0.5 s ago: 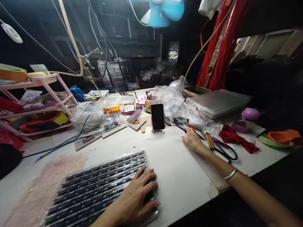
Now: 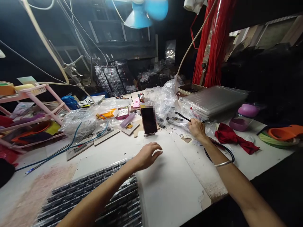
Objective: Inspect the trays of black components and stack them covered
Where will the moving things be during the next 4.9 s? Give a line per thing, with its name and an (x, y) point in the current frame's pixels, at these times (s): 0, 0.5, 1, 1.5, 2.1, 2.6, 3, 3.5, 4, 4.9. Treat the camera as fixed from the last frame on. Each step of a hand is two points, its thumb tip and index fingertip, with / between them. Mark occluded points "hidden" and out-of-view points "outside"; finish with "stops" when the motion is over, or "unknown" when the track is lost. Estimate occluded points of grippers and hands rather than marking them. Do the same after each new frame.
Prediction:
black pen: (184, 118) (182, 121) (183, 119) (183, 119) (194, 112) (198, 193) (181, 183) (180, 186) (180, 191) (180, 191)
small white paper label: hidden hidden hidden hidden (160, 166) (163, 192) (159, 193) stops
left hand: (162, 152)/(163, 152) (177, 137)/(184, 132) (171, 128)/(177, 128) (176, 131)/(178, 132) (155, 165)/(156, 171) outside/(163, 201) outside/(162, 200) outside/(160, 200) stops
right hand: (186, 124)/(189, 121) (184, 127)/(186, 126) (186, 126)/(188, 124) (186, 126)/(188, 124) (189, 118)/(186, 121) (173, 183)/(167, 185) (161, 185)/(166, 189) (161, 186)/(165, 190) (160, 187)/(165, 194) (161, 187)/(166, 195)

